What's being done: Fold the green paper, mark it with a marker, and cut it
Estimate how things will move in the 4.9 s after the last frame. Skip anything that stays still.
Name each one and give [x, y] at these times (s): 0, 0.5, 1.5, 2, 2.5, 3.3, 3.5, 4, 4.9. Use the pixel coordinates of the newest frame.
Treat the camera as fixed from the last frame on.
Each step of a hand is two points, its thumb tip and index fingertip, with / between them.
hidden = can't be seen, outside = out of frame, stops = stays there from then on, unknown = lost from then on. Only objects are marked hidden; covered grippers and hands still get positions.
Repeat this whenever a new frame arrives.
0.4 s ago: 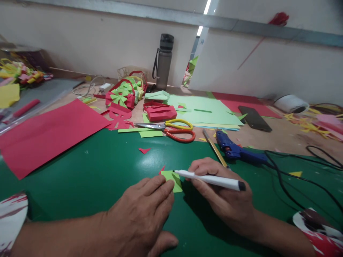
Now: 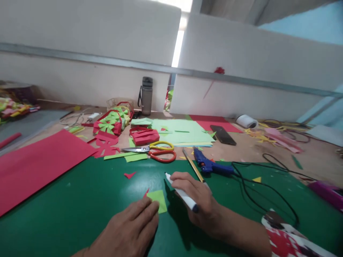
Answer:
small folded green paper: [158, 201] [158, 201] [148, 184] [135, 173] [148, 181] [153, 178] [143, 167] [140, 143] [150, 147]
white marker with black end: [181, 192] [184, 165] [181, 152] stops
scissors with red and yellow handles: [151, 151] [151, 151] [151, 151] [149, 150] [165, 154] [168, 151] [172, 155] [181, 170] [175, 173]
left hand: outside/[162, 220] [167, 255]/[168, 213] [149, 183]/[148, 191] [133, 168]/[133, 178] [148, 172]/[145, 190] [152, 175]/[146, 188] [142, 166]/[137, 175] [139, 136]/[142, 144] [150, 142]/[153, 149]
right hand: [184, 192]/[170, 188] [184, 160]/[176, 156] [161, 170]/[162, 172] [155, 153]/[154, 146] [159, 176]/[163, 144] [161, 170]/[163, 151] [165, 169]/[165, 158] [186, 185]/[165, 171] [177, 188]/[161, 177]

